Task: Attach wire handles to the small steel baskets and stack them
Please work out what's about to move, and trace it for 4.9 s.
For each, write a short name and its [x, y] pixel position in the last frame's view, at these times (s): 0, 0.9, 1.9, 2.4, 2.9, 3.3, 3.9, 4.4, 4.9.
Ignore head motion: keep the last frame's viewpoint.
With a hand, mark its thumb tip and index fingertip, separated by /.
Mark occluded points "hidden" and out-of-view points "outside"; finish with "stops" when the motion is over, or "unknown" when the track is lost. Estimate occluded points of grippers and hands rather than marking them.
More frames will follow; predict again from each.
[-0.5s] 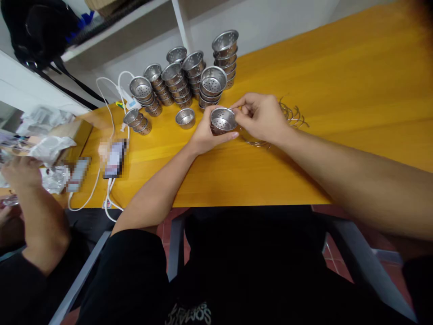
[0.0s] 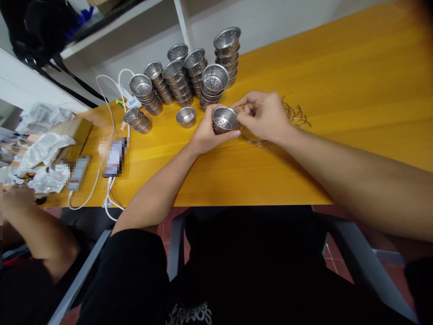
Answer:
curved wire handle: [235, 113] [232, 115] [227, 117] [226, 117] [226, 118] [226, 118] [224, 118] [225, 118] [224, 113]
left hand: [238, 134]/[225, 107] [243, 136]/[228, 111] [232, 137]/[226, 112] [231, 137]/[226, 113] [233, 137]/[227, 112] [233, 137]/[227, 112] [228, 134]/[222, 103] [228, 134]/[221, 105] [226, 131]/[218, 102]
right hand: [222, 113]/[235, 114] [222, 118]/[229, 117] [219, 123]/[233, 119] [219, 124]/[233, 121] [219, 126]/[233, 119] [220, 125]/[231, 120] [226, 126]/[225, 125] [229, 128]/[223, 124] [233, 119]/[219, 119]

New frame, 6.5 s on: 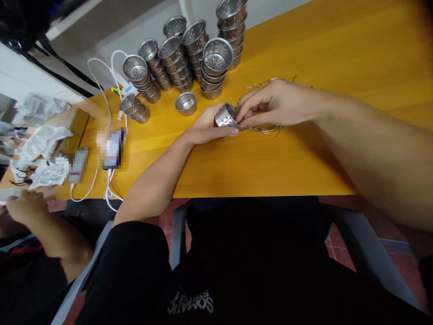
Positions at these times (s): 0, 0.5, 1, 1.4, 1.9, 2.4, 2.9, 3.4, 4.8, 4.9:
small perforated steel basket: [226, 116] [227, 119] [227, 108] [222, 107] [225, 103] [225, 102] [226, 98] [252, 78] [245, 81] [245, 81]
small perforated steel basket: [186, 104] [186, 104] [186, 104] [186, 104] [186, 104] [186, 104] [186, 104] [187, 98] [222, 103] [222, 103]
left hand: [237, 136]/[231, 120] [238, 138]/[234, 124] [235, 128]/[235, 104] [231, 124]/[227, 95] [232, 120]/[224, 92] [231, 118]/[223, 88] [232, 116]/[225, 90] [201, 90]/[188, 83] [234, 119]/[223, 89] [233, 120]/[223, 91]
right hand: [235, 132]/[238, 128] [228, 137]/[233, 135] [244, 83]/[242, 85] [263, 91]/[252, 92] [261, 95]/[246, 100] [280, 80]/[265, 88] [241, 115]/[231, 102] [256, 89]/[255, 86] [292, 87]/[296, 84] [288, 89]/[290, 86]

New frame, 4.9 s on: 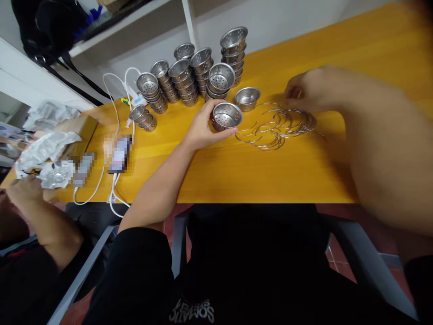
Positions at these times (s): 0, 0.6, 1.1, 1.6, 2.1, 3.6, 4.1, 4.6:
curved wire handle: hidden [279, 109] [284, 100] [263, 95] [249, 103] [248, 100] [237, 110] [237, 114]
left hand: [236, 131]/[227, 105] [235, 135]/[229, 109] [234, 133]/[228, 105] [227, 131]/[221, 98] [239, 125]/[227, 99] [234, 126]/[224, 98] [229, 138]/[233, 108] [244, 140]/[231, 108]
right hand: [285, 106]/[287, 103] [280, 105]/[280, 111] [280, 94]/[273, 94] [259, 96]/[260, 96] [241, 106]/[242, 108] [242, 99]/[246, 102] [227, 111]/[238, 115] [224, 112]/[237, 113]

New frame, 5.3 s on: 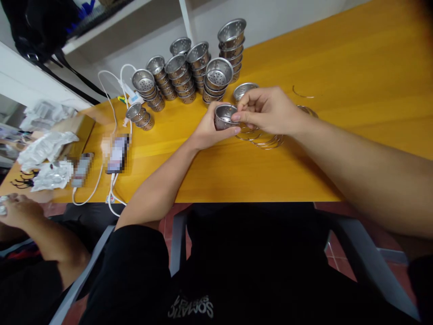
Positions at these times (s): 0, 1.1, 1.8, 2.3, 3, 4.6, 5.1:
small perforated steel basket: [226, 117] [222, 115] [223, 117] [223, 116] [253, 78] [250, 83] [251, 83]
left hand: [236, 134]/[229, 106] [234, 129]/[226, 101] [231, 135]/[225, 106] [232, 135]/[225, 104] [230, 126]/[227, 109] [143, 111]/[126, 106] [146, 109]/[131, 107]
right hand: [227, 123]/[238, 117] [229, 131]/[223, 125] [229, 133]/[221, 126] [230, 133]/[226, 127] [249, 94]/[253, 85] [251, 96]/[252, 87] [267, 76]/[270, 61]

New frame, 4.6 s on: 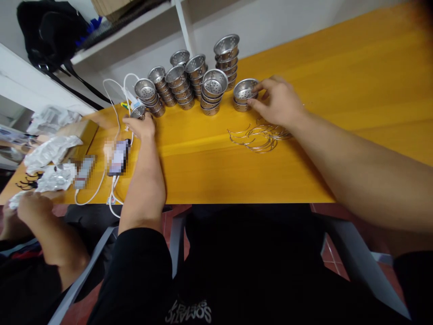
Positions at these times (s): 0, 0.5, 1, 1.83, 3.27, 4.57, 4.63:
small perforated steel basket: [138, 113] [140, 112] [140, 112] [141, 112] [140, 112] [220, 118] [222, 118]
curved wire handle: hidden hidden hidden [272, 120] [270, 114] [246, 93] [243, 95]
short stack of steel baskets: [141, 116] [142, 116] [142, 116] [144, 115] [142, 116] [150, 120] [150, 120]
right hand: [247, 103]/[248, 94] [261, 85]/[264, 71] [271, 104]/[268, 101] [277, 119]/[276, 118] [274, 113]/[272, 114] [242, 92]/[240, 90] [238, 96]/[235, 91]

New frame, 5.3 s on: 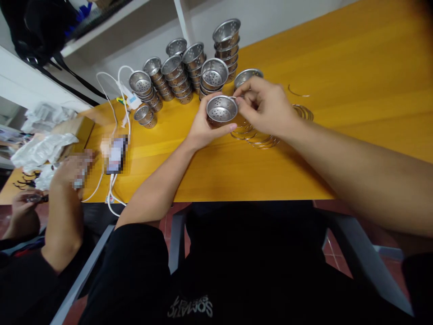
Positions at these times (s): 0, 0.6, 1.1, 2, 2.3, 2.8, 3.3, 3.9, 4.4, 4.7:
small perforated steel basket: [222, 110] [222, 111] [227, 114] [223, 118] [224, 118] [222, 116] [222, 115] [258, 61] [250, 75] [251, 76]
curved wire handle: [232, 98] [231, 101] [235, 105] [227, 117] [227, 118] [229, 113] [226, 116] hidden hidden hidden
left hand: [230, 129]/[224, 93] [225, 130]/[225, 97] [227, 133]/[228, 101] [232, 136]/[230, 108] [233, 135]/[229, 109] [231, 127]/[225, 103] [233, 124]/[224, 99] [229, 123]/[226, 101] [228, 123]/[225, 103] [190, 94]/[185, 91]
right hand: [226, 101]/[225, 101] [229, 106]/[228, 106] [224, 104]/[233, 106] [224, 128]/[235, 117] [221, 129]/[234, 119] [224, 120]/[233, 119] [229, 132]/[226, 125] [257, 84]/[259, 73] [255, 87]/[254, 71] [254, 89]/[255, 66]

